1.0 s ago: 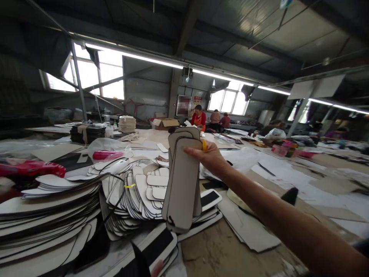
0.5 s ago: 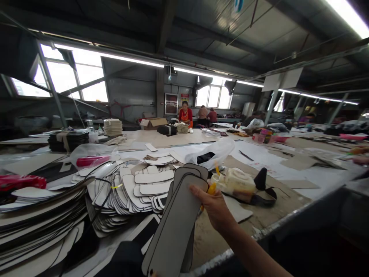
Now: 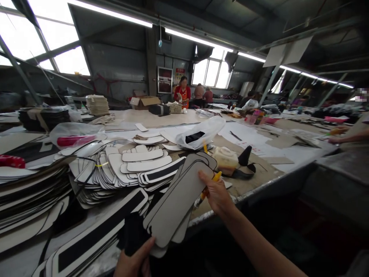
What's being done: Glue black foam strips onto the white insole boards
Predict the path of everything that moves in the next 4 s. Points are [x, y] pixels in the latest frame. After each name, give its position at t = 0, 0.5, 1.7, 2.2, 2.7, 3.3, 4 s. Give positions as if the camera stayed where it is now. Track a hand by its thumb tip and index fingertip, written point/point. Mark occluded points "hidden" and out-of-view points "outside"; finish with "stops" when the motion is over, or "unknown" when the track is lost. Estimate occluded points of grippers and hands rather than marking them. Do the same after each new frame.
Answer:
stack of white insole boards: [178, 200] [182, 208] [174, 208] [171, 206] [167, 212] [171, 218] [172, 216]
yellow-handled glue brush: [209, 189] [212, 206] [202, 219] [202, 220] [198, 221] [195, 224] [208, 212]
bundle of black foam strips: hidden [138, 217] [134, 209] [130, 207] [127, 208] [134, 228] [138, 220]
right hand: [200, 172]/[200, 170] [202, 185]/[206, 189] [201, 190]/[204, 196] [199, 193]/[205, 198] [198, 196]/[201, 199] [198, 198]/[200, 203] [203, 194]/[205, 184]

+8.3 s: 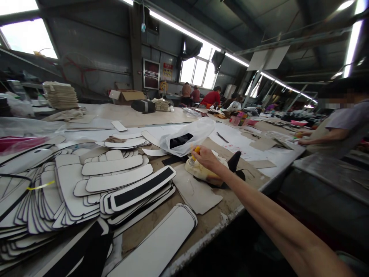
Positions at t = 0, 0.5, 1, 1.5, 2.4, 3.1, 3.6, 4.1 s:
yellow-handled glue brush: [196, 152] [201, 157] [197, 199] [145, 270] [196, 217] [141, 263] outside hidden
right hand: [193, 152]/[193, 153] [196, 156]/[197, 155] [200, 193]/[199, 192] [154, 256]/[157, 247] [195, 219]/[191, 216] outside unknown

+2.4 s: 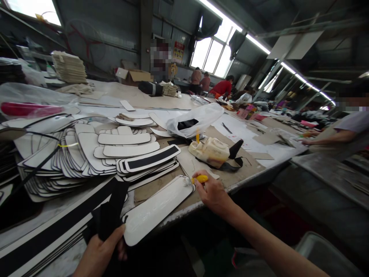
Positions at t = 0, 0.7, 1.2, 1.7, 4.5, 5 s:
yellow-handled glue brush: [198, 180] [158, 195] [127, 226] outside hidden hidden
bundle of black foam strips: [110, 212] [77, 226] [52, 265] outside hidden hidden
left hand: [128, 223]/[119, 251] [103, 235]/[107, 252] unknown
right hand: [197, 181]/[194, 179] [147, 204]/[148, 205] unknown

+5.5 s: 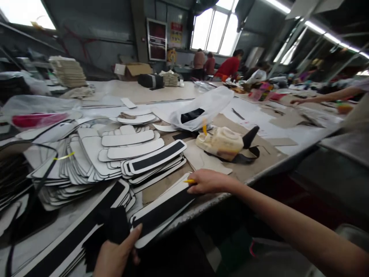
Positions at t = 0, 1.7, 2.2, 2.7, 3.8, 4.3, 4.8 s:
yellow-handled glue brush: [192, 182] [207, 177] [212, 176] [218, 185] [208, 200] [197, 204] [166, 207]
bundle of black foam strips: [110, 229] hidden hidden [110, 231] hidden outside outside
white insole board: [163, 211] [163, 211] [163, 211] [163, 211] [147, 221] [148, 223] [121, 232]
black foam strip: [163, 211] [165, 210] [164, 209] [168, 207] [150, 215] [155, 214] [130, 222]
right hand: [191, 191]/[193, 189] [188, 182]/[194, 180] [190, 182]/[198, 179] [199, 179]/[201, 182] [190, 179]/[198, 183] [180, 185]/[180, 187] [148, 189]/[152, 193]

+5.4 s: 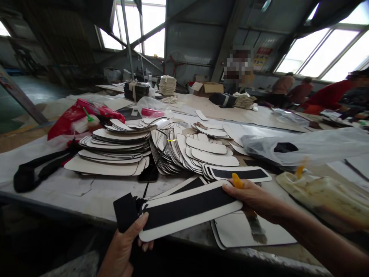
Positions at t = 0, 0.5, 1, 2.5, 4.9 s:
yellow-handled glue brush: [248, 206] [209, 175] [272, 207] [272, 244] [265, 228]
bundle of black foam strips: [127, 212] [160, 216] [187, 220] [200, 217] [222, 240]
white insole board: [189, 209] [167, 200] [170, 198] stops
black foam strip: [189, 207] [167, 199] [170, 198] stops
right hand: [224, 187]/[227, 197] [203, 177]/[211, 180] [291, 188]/[266, 201] [269, 236]/[269, 242] [239, 223]/[241, 240]

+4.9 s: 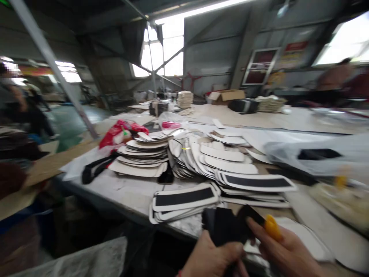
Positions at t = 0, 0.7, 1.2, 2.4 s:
yellow-handled glue brush: [271, 229] [340, 249] [247, 224] [241, 223]
bundle of black foam strips: [222, 227] [209, 222] [211, 211] [211, 209]
black foam strip: [251, 218] [322, 254] [251, 237] [254, 240]
left hand: [245, 246]/[248, 262] [229, 231]/[233, 247] [234, 226]/[234, 246] [236, 225]/[234, 245]
right hand: [243, 221]/[248, 239] [291, 226]/[309, 243] [243, 228]/[246, 231] [239, 226]/[240, 226]

